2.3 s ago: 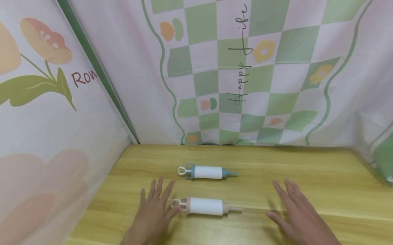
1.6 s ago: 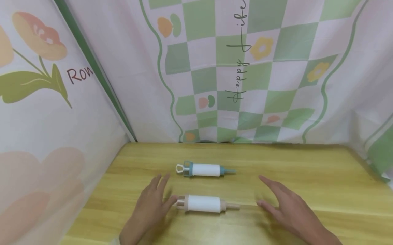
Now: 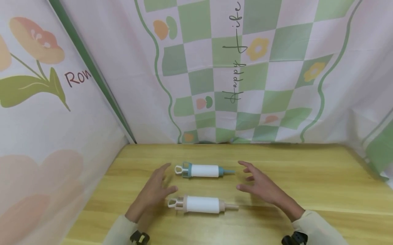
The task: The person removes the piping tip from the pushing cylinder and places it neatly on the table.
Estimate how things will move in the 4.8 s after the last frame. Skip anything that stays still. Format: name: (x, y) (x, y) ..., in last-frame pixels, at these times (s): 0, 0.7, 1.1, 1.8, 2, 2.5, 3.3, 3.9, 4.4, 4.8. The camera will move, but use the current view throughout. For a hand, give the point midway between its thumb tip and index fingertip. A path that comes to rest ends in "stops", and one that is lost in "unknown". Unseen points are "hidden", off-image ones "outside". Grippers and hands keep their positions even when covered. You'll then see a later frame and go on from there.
left hand: (182, 175) (183, 171) (185, 170) (189, 169) (190, 170) (192, 168) (196, 170) stops
right hand: (246, 173) (240, 170) (237, 169) (233, 170) (232, 170) (232, 171) (229, 173) (227, 172) (229, 170) (229, 169)

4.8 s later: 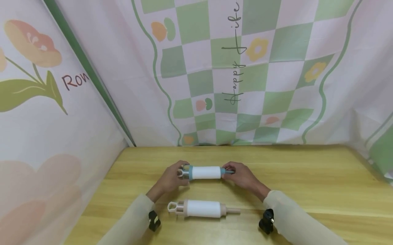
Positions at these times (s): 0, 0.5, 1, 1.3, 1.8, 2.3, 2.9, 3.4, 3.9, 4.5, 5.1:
white piping cylinder with teal plunger handle: (203, 173) (206, 171) (208, 172) (209, 173) (213, 177) (216, 182) (220, 188) (220, 191) (220, 194) stops
teal piping tip with screw collar: (227, 172) (231, 171) (234, 172) (236, 174) (242, 178) (248, 184) (252, 189) (252, 193) (251, 195) (252, 196) (254, 197)
left hand: (198, 173) (199, 171) (200, 171) (201, 172) (205, 176) (209, 182) (213, 188) (213, 191) (212, 194) (213, 195) (216, 196)
right hand: (230, 172) (234, 170) (236, 172) (238, 173) (244, 177) (250, 183) (255, 187) (256, 189) (254, 192) (255, 193) (258, 195)

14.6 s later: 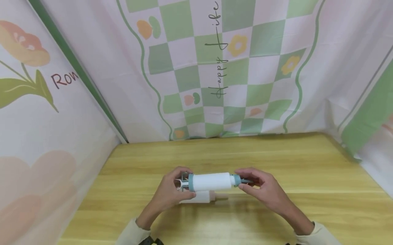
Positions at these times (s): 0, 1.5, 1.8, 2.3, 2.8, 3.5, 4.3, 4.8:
white piping cylinder with teal plunger handle: (208, 182) (194, 163) (193, 163) (192, 157) (192, 159) (191, 161) stops
left hand: (202, 184) (190, 167) (189, 166) (187, 162) (187, 163) (187, 165) (186, 157) (189, 157)

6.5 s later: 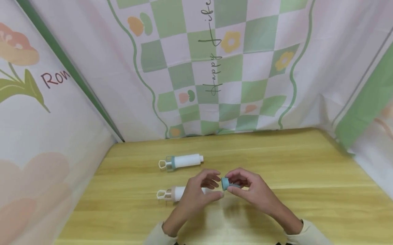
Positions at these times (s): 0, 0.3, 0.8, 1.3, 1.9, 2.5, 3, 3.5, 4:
teal piping tip with screw collar: (228, 184) (227, 184) (226, 183) (223, 181) (221, 181) stops

